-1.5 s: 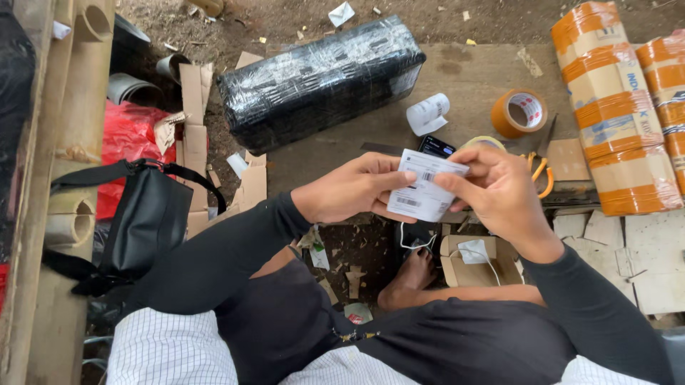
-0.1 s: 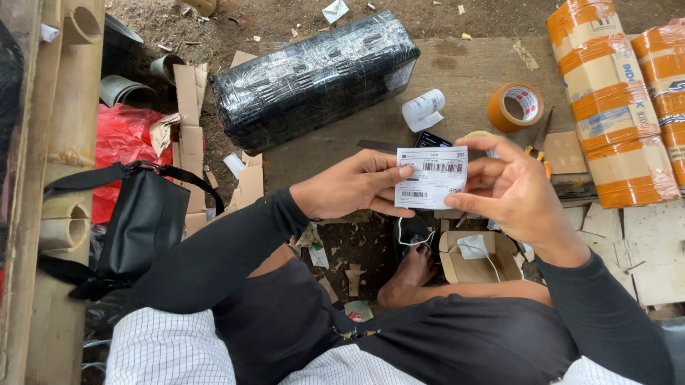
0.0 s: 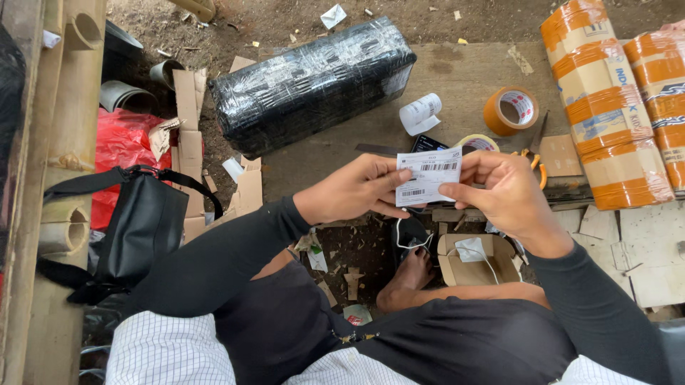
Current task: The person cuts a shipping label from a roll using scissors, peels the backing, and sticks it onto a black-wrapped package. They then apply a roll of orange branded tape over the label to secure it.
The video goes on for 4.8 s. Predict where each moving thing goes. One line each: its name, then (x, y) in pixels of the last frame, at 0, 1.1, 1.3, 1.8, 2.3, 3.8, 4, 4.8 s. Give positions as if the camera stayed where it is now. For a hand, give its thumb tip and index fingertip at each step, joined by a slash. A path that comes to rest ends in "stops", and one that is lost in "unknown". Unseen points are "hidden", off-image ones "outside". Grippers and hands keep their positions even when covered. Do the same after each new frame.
white barcode shipping label: (428, 178) (426, 203) (427, 205) (450, 225) (445, 224) stops
left hand: (407, 173)/(427, 174) (420, 191)/(429, 185) (418, 195)/(424, 186) (420, 192)/(429, 197) (418, 190)/(424, 196) (418, 198)/(424, 198) stops
right hand: (445, 190)/(443, 168) (442, 192)/(436, 186) (444, 187)/(438, 179) (444, 201)/(434, 192) (440, 202)/(434, 192) (432, 204)/(432, 200) stops

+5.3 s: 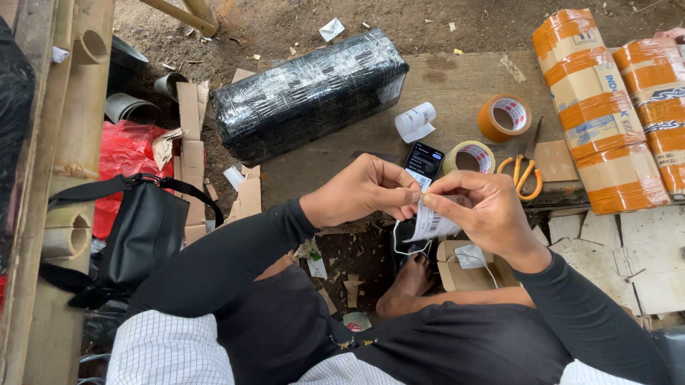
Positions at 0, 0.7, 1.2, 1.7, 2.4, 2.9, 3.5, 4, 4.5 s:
white barcode shipping label: (436, 219) (428, 208) (429, 212) (430, 199) (437, 187) (412, 179) (465, 149) (482, 164) (461, 154)
black plastic-wrapped package: (309, 95) (309, 95) (309, 95) (309, 95) (309, 95) (309, 95) (323, 103) (329, 153) (303, 145)
white label backing scrap: hidden hidden hidden (405, 213) (337, 246) stops
left hand: (415, 194)/(421, 201) (410, 206)/(414, 213) (409, 201)/(418, 209) (411, 204)/(414, 212) (365, 237)/(379, 219) (397, 176)/(402, 164) (310, 132)/(300, 56) (311, 135)/(314, 143) (262, 132)/(262, 111)
right hand: (431, 203)/(429, 197) (420, 217)/(423, 207) (425, 216)/(430, 206) (418, 218)/(419, 211) (459, 158)/(456, 153) (428, 179)/(437, 137) (488, 159)/(488, 141) (494, 177)/(499, 159) (471, 161)/(472, 142)

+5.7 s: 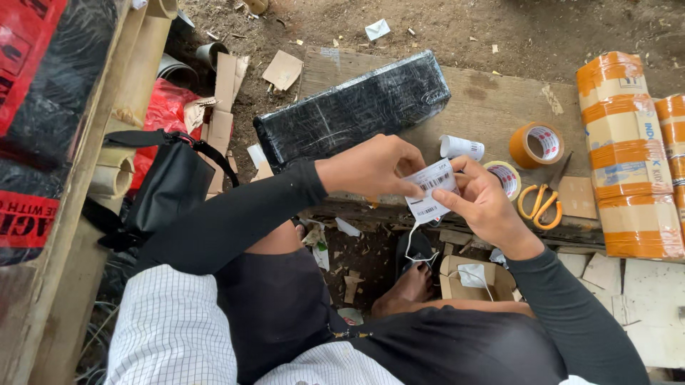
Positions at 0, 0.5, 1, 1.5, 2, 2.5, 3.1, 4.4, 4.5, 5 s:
white barcode shipping label: (430, 190) (411, 138) (423, 79) (486, 89) (432, 99) (426, 95) (446, 91) (383, 125) (367, 133) (345, 141)
black plastic-wrapped package: (353, 111) (353, 111) (353, 111) (355, 125) (352, 127) (345, 127) (348, 124) (366, 149) stops
left hand: (414, 192)/(413, 171) (395, 144)/(395, 137) (360, 161)/(345, 82) (335, 132)/(332, 108) (349, 168)/(334, 95) (339, 144)/(330, 88) (342, 151)/(314, 86) (353, 172)/(342, 100) (334, 160)/(330, 95) (326, 151)/(316, 94)
right hand: (439, 194)/(439, 176) (428, 147)/(423, 140) (445, 76)/(442, 75) (511, 83)/(508, 84) (453, 87)/(448, 87) (448, 84)/(442, 84) (469, 82)/(463, 81) (402, 113)/(398, 112) (386, 119)/(382, 119) (353, 133)/(357, 127)

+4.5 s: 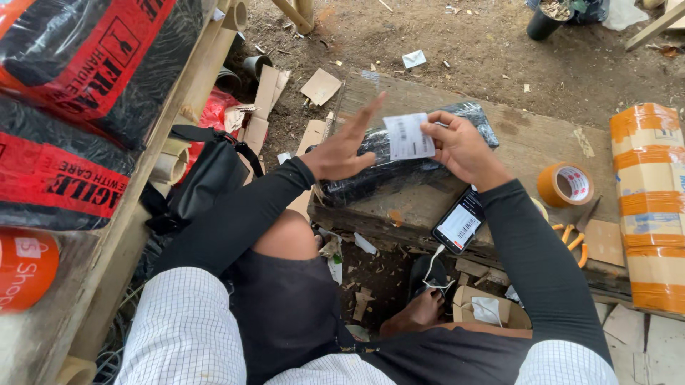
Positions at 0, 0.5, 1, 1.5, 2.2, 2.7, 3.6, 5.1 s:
white barcode shipping label: (409, 136) (387, 141) (402, 144) (405, 145) (403, 146) (403, 148) (410, 151) (398, 154)
left hand: (373, 158)/(380, 94) (367, 148)/(367, 92) (387, 192)/(394, 136) (399, 196)/(402, 147) (391, 202)/(408, 160) (389, 202)/(407, 160) (401, 188)/(410, 133) (372, 204)/(357, 127)
right hand: (429, 124)/(425, 124) (394, 134)/(398, 130) (406, 140)/(412, 131) (410, 142)/(415, 131) (408, 135)/(418, 134) (420, 114)/(430, 124) (419, 187)/(428, 147) (378, 228)/(365, 185)

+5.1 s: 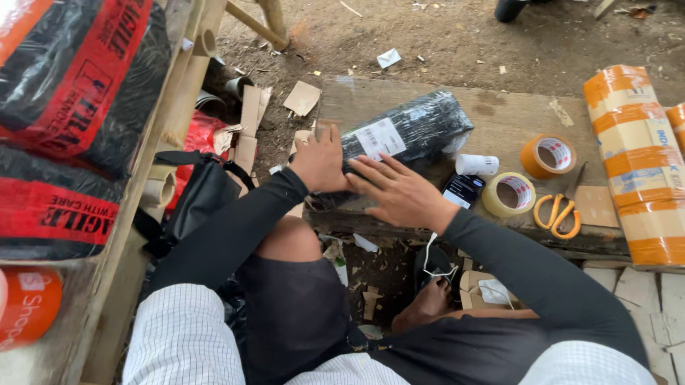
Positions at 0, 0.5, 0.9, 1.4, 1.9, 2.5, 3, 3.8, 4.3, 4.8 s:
white barcode shipping label: (380, 139) (391, 107) (376, 93) (381, 89) (380, 97) stops
black plastic-wrapped package: (387, 144) (390, 111) (379, 106) (383, 97) (380, 109) stops
black smartphone with white cable: (461, 191) (461, 191) (461, 191) (461, 191) (461, 191) (450, 192) (455, 188) (437, 170) (459, 155) (563, 295)
left hand: (362, 192)/(336, 120) (375, 152)/(378, 76) (369, 133)/(363, 65) (392, 148)/(412, 97) (394, 205)/(398, 180) (400, 210)/(402, 180) (436, 187)/(414, 193) (433, 140)/(453, 167) (453, 180)/(455, 160) (405, 211)/(408, 188)
right hand: (370, 213)/(351, 173) (485, 161)/(499, 127) (508, 175)/(512, 170) (495, 163)/(508, 145) (487, 165)/(503, 160) (454, 182)/(487, 151) (441, 192)/(479, 145) (455, 207)/(450, 163) (453, 195)/(473, 151) (587, 298)/(586, 277)

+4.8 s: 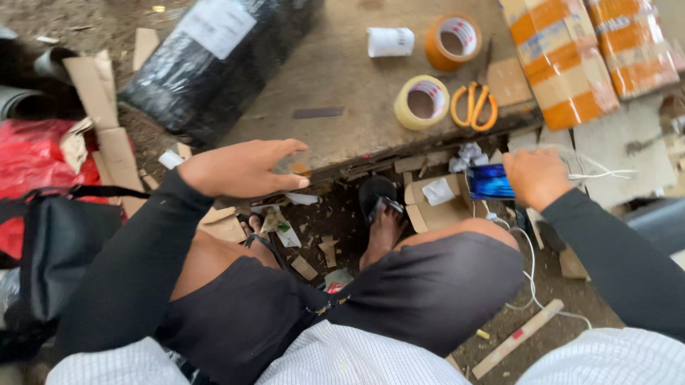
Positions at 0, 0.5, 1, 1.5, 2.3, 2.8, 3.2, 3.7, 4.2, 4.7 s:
black plastic-wrapped package: (223, 53) (223, 53) (223, 53) (223, 53) (223, 53) (223, 53) (234, 52) stops
black smartphone with white cable: (492, 182) (413, 181) (418, 185) (418, 185) (418, 185) (418, 185) (418, 185) (418, 185) (418, 185) hidden
curled strip of white label paper: (391, 42) (391, 42) (391, 42) (347, 70) (222, 177) (126, 116) (131, 116) (300, 109) (320, 93) (127, 270)
thin dark metal blade: (318, 111) (318, 111) (318, 111) (318, 111) (321, 122) (364, 116) stops
left hand: (302, 183)/(300, 147) (323, 115)/(320, 106) (316, 118)/(318, 112) (300, 128)/(284, 111) (215, 202)/(199, 190) (130, 129)/(80, 111) (32, 84)/(27, 50) (302, 106)/(269, 60) (279, 94)/(279, 89) (97, 357)/(69, 366)
right hand: (512, 184)/(508, 165) (430, 193)/(423, 161) (398, 115)/(391, 103) (341, 93)/(343, 68) (336, 124)/(333, 112) (296, 60)/outside outside (301, 127)/(286, 127) (310, 94)/(292, 113) (310, 80)/(310, 88)

